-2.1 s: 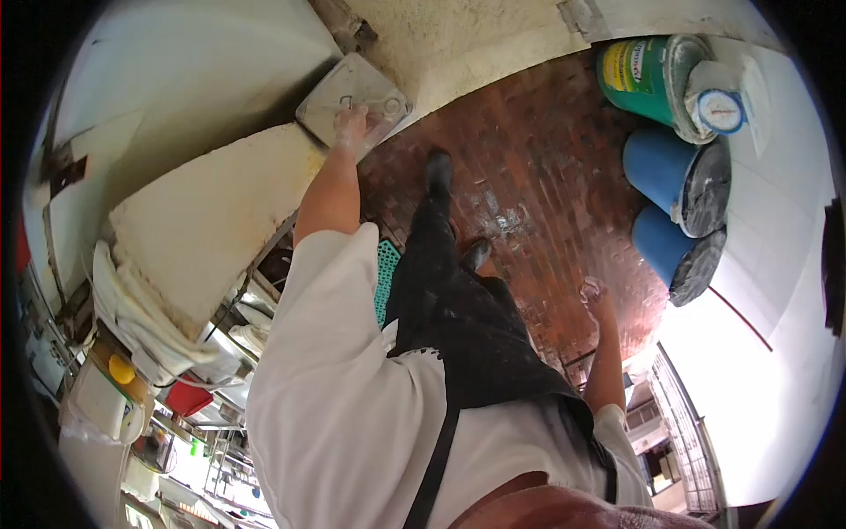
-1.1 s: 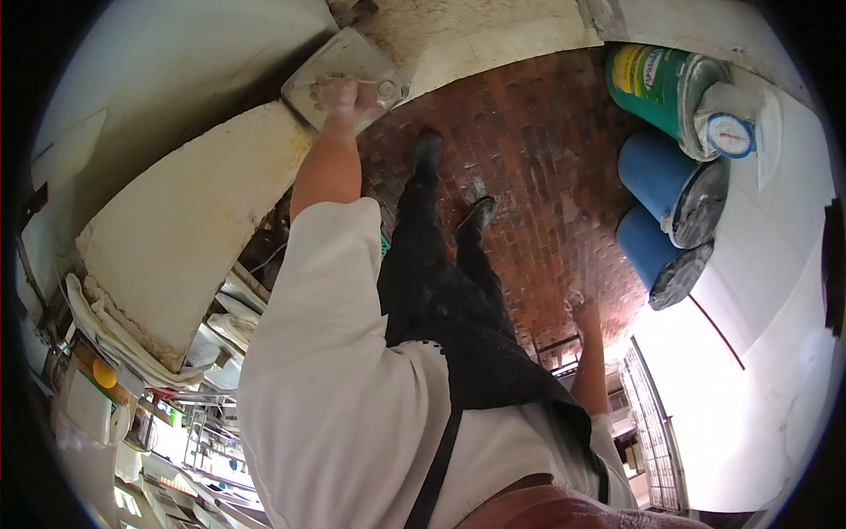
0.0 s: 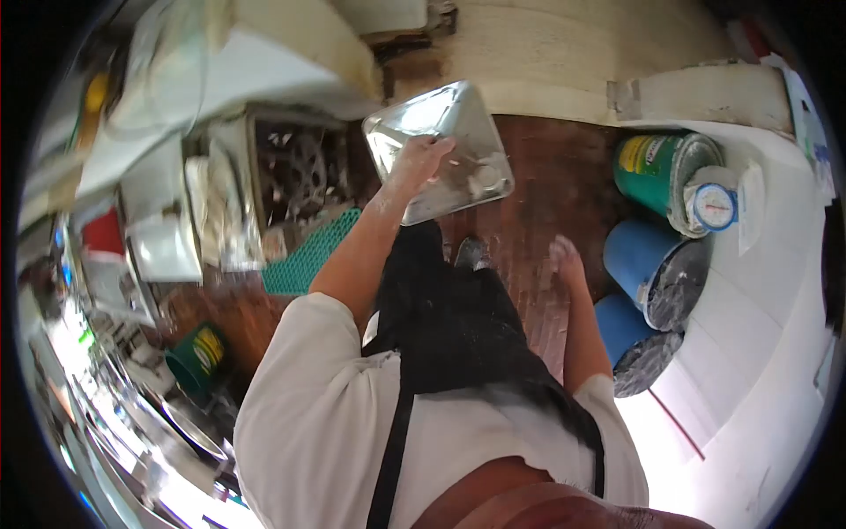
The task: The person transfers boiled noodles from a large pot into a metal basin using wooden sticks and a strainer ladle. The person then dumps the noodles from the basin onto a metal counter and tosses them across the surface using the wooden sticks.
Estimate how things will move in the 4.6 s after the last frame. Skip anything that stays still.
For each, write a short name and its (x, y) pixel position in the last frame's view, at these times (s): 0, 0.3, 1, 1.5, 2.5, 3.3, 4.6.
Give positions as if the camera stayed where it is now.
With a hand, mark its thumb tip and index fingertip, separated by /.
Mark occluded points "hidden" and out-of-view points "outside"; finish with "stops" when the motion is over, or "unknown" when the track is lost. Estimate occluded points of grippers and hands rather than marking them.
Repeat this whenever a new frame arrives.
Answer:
blue Royal Ace oil tin: (438, 151) (401, 269) (235, 366) (159, 356) (133, 332) (127, 337) (121, 340)
left hand: (450, 141)/(446, 157) (389, 308)/(393, 313) (210, 399)/(213, 401) (132, 383)/(138, 383) (102, 335)/(109, 326) stops
right hand: (555, 249)/(553, 242) (496, 257)/(488, 253) (286, 326)/(286, 324) (211, 316)/(215, 323) (161, 340)/(170, 340) (137, 349)/(146, 353) (125, 353)/(131, 361)

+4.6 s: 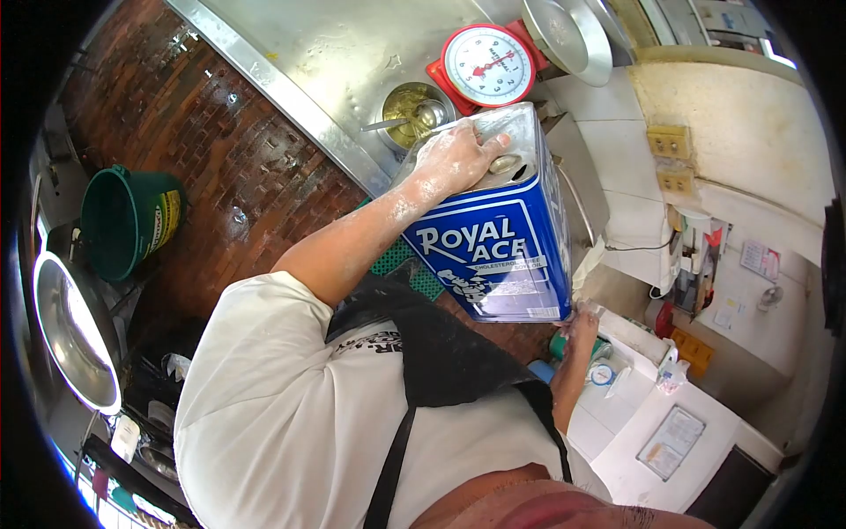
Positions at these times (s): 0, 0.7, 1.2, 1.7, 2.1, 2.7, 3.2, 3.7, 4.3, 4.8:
blue Royal Ace oil tin: (489, 216) (490, 217) (487, 221) (485, 224) (479, 231) (559, 303) (585, 373) (597, 385) (613, 306) (600, 250)
left hand: (510, 143)/(471, 138) (507, 143)/(470, 138) (504, 144)/(467, 141) (506, 148)/(468, 141) (531, 187)/(495, 170) (588, 312)/(577, 298) (595, 384)/(592, 377) (606, 395)/(604, 391) (605, 300)/(602, 297) (599, 242)/(595, 243)
right hand: (581, 300)/(572, 312) (579, 301)/(571, 312) (580, 300)/(568, 316) (575, 301)/(564, 315) (516, 298)/(504, 302) (475, 321)/(478, 319) (515, 389)/(511, 384) (532, 399)/(528, 394) (508, 405)/(504, 401) (540, 389)/(533, 389)

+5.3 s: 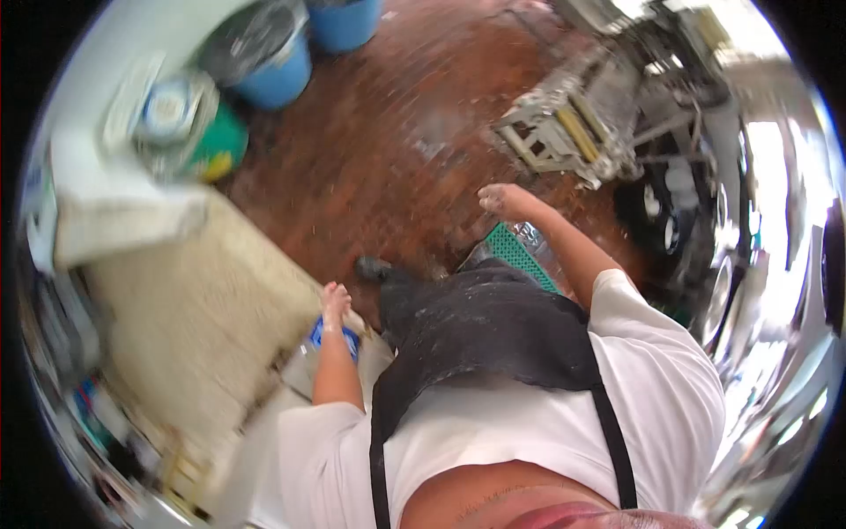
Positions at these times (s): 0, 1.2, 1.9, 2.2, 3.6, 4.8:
left hand: (336, 283)/(336, 289) (704, 300)/(702, 301) (700, 344)/(697, 343) (715, 376)/(714, 379) (709, 354)/(709, 351) (665, 345)/(664, 343)
right hand: (483, 204)/(483, 193) (686, 334)/(682, 333) (702, 372)/(699, 371) (686, 418)/(683, 419) (704, 390)/(703, 387) (677, 348)/(676, 348)

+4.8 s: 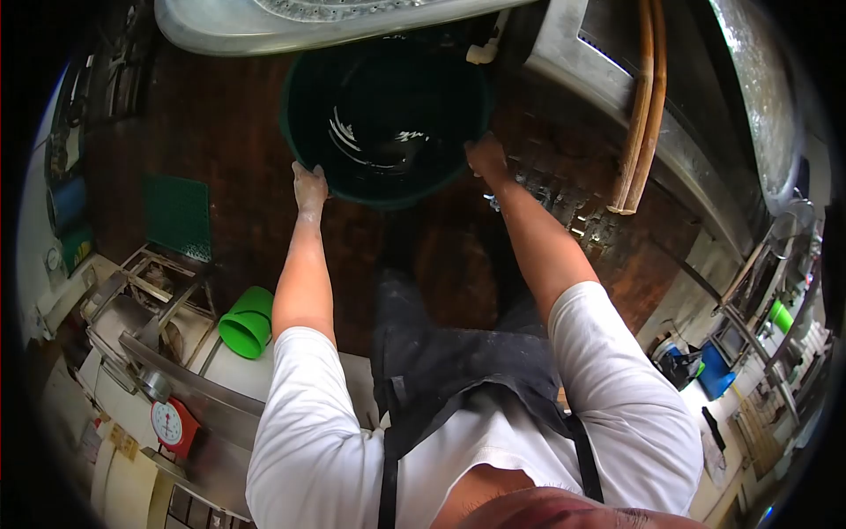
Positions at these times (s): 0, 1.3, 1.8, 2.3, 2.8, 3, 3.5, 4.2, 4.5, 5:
long wooden stick: (640, 99) (640, 99) (640, 99) (640, 99) (640, 99) (640, 99) (664, 98) (623, 88) (719, 21) (758, 89)
long wooden stick: (657, 103) (657, 103) (657, 103) (657, 103) (657, 103) (657, 103) (703, 127) (747, 150) hidden (796, 218)
left hand: (316, 167)/(305, 165) (302, 8)/outside (298, 11)/(323, 4) (262, 30)/(285, 22) (203, 38)/(221, 29) (199, 52)/(224, 44) (652, 212)/(643, 207) (564, 288)/(539, 286) (704, 187)/(678, 181) (756, 226)/(738, 219)
right hand: (471, 143)/(480, 142) (470, 157)/(480, 151) (477, 162)/(489, 151) (476, 144)/(487, 142) (483, 184)/(476, 180) (598, 198)/(566, 195) (646, 262)/(633, 246) (730, 272)/(726, 257) (798, 299)/(799, 288) (794, 248)/(795, 238)

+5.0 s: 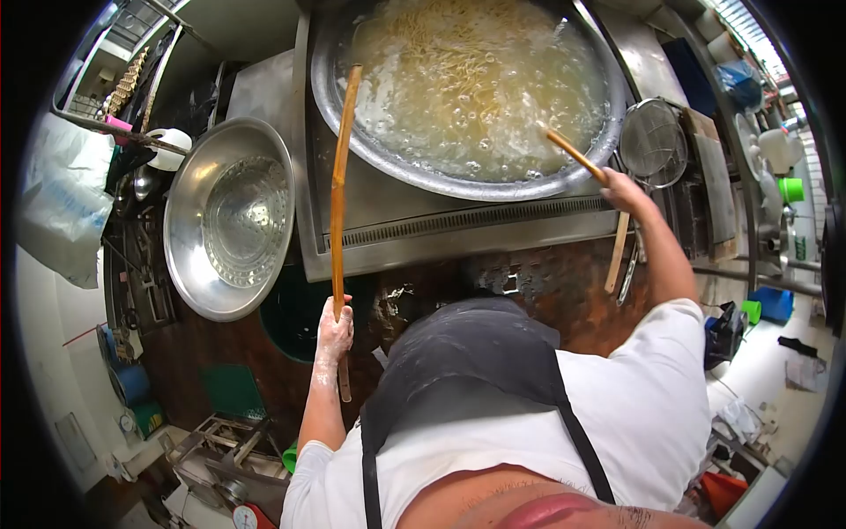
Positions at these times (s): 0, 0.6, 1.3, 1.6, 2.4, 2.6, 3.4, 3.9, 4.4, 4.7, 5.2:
long wooden stick: (337, 231) (378, 187) (459, 158) (434, 156) (411, 177) (405, 176) (244, 297) (265, 328) (222, 275) (384, 214) (417, 167)
long wooden stick: (588, 164) (568, 120) (566, 64) (495, 81) (457, 101) (453, 112) (297, 204) (353, 172) (572, 79) (595, 57) (494, 97)
yellow boiled noodles: (456, 60) (446, 74) (447, 67) (426, 63) (394, 82) (396, 81) (295, 135) (308, 167) (339, 140) (372, 115) (377, 118)
left hand: (353, 306)/(349, 309) (398, 254)/(387, 259) (471, 142)/(461, 149) (447, 135)/(434, 142) (422, 161)/(417, 171) (411, 145)/(407, 153) (225, 245)/(226, 249) (270, 314)/(264, 315) (237, 367)/(231, 359) (406, 219)/(395, 225) (432, 137)/(423, 142)
right hand: (604, 191)/(602, 180) (615, 143)/(614, 139) (599, 77)/(595, 73) (504, 92)/(505, 87) (458, 111)/(464, 108) (443, 119)/(450, 119) (276, 218)/(283, 215) (353, 175)/(363, 168) (633, 116)/(621, 103) (630, 64)/(620, 61) (501, 108)/(500, 104)

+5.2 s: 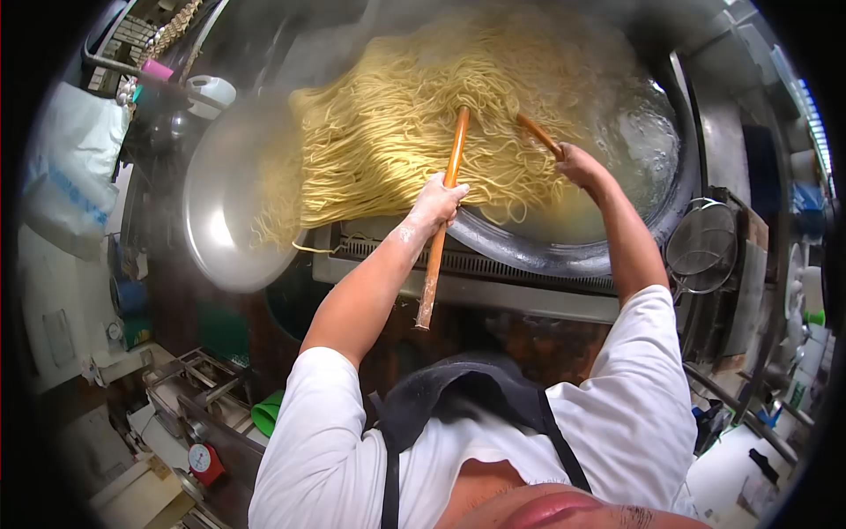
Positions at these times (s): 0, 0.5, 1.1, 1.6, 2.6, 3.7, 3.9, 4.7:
long wooden stick: (443, 216) (368, 259) (237, 309) (204, 353) (392, 282) (207, 370) (200, 352) (407, 280)
long wooden stick: (555, 148) (469, 200) (281, 250) (470, 241) (508, 211) (389, 240) (522, 241) (519, 204)
yellow boiled noodles: (423, 132) (384, 132) (313, 162) (312, 189) (369, 148) (291, 197) (320, 180) (359, 150)
left hand: (469, 185)/(458, 188) (385, 227)/(377, 229) (229, 279)/(230, 281) (206, 393)/(203, 385) (410, 246)/(403, 247) (215, 377)/(208, 368) (201, 410)/(199, 396) (424, 255)/(417, 257)
right hand: (559, 164)/(558, 159) (459, 212)/(465, 206) (273, 261)/(284, 256) (539, 291)/(540, 268) (496, 214)/(500, 208) (436, 262)/(435, 249) (581, 305)/(579, 282) (519, 219)/(522, 213)

